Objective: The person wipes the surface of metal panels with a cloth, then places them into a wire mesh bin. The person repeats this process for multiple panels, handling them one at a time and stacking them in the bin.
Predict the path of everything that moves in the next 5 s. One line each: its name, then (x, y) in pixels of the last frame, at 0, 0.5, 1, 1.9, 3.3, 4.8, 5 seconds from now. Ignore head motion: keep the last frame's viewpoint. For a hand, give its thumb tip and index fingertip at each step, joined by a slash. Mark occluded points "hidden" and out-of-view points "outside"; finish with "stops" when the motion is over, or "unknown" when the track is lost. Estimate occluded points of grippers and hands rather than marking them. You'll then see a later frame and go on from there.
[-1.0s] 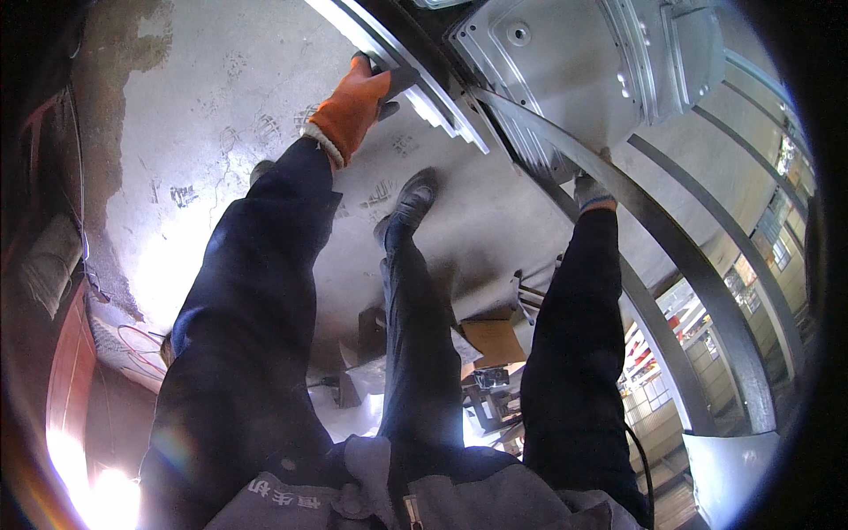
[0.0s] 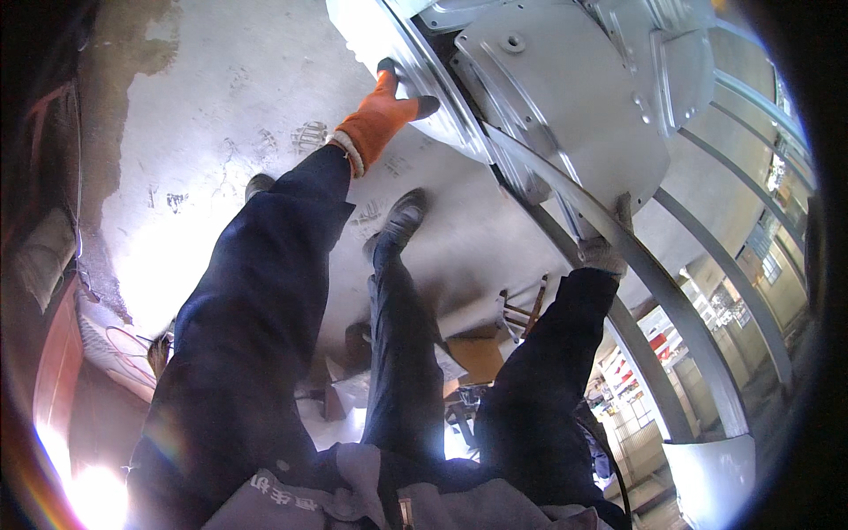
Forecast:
pair of gray metal panels: (567, 113) (606, 137) (648, 234) (505, 334) (323, 123) (374, 94) (382, 107)
stack of gray metal panels: (413, 73) (413, 73) (413, 73) (413, 73) (413, 73) (384, 73) (388, 71)
left hand: (432, 99)/(400, 69) (429, 101)/(401, 72) (430, 102)/(405, 72) (413, 90)/(405, 76) (297, 117)/(299, 120) (374, 125)/(392, 108) (358, 114)/(372, 123)
right hand: (630, 198)/(607, 183) (703, 228)/(689, 200) (670, 320)/(691, 310) (540, 430)/(565, 395) (415, 184)/(411, 161) (388, 138)/(436, 100) (394, 137)/(440, 105)

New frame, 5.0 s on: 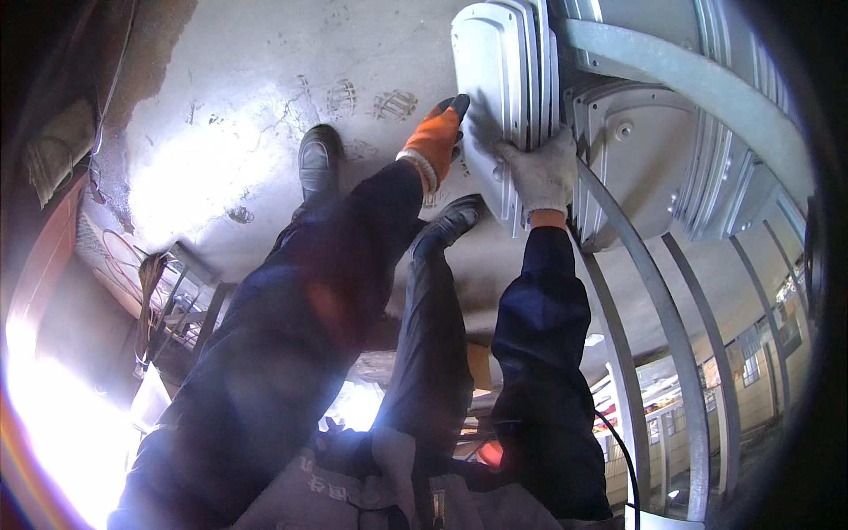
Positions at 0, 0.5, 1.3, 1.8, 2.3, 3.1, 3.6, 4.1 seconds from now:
stack of gray metal panels: (533, 86) (534, 98) (458, 117) (455, 113) (412, 136) (415, 144) (426, 144) (355, 194)
left hand: (457, 101)/(464, 114) (455, 76)/(441, 46) (467, 7)/(478, 14) (416, 10)/(416, 11) (336, 81)/(342, 76) (361, 72)/(364, 66) (388, 81)/(378, 76) (210, 234)/(217, 210)
right hand: (495, 147)/(550, 132) (502, 147)/(564, 128) (488, 181)/(476, 176) (460, 187)/(456, 181) (427, 214)/(431, 213) (416, 214)/(415, 209) (434, 218)/(439, 213) (488, 273)/(486, 256)

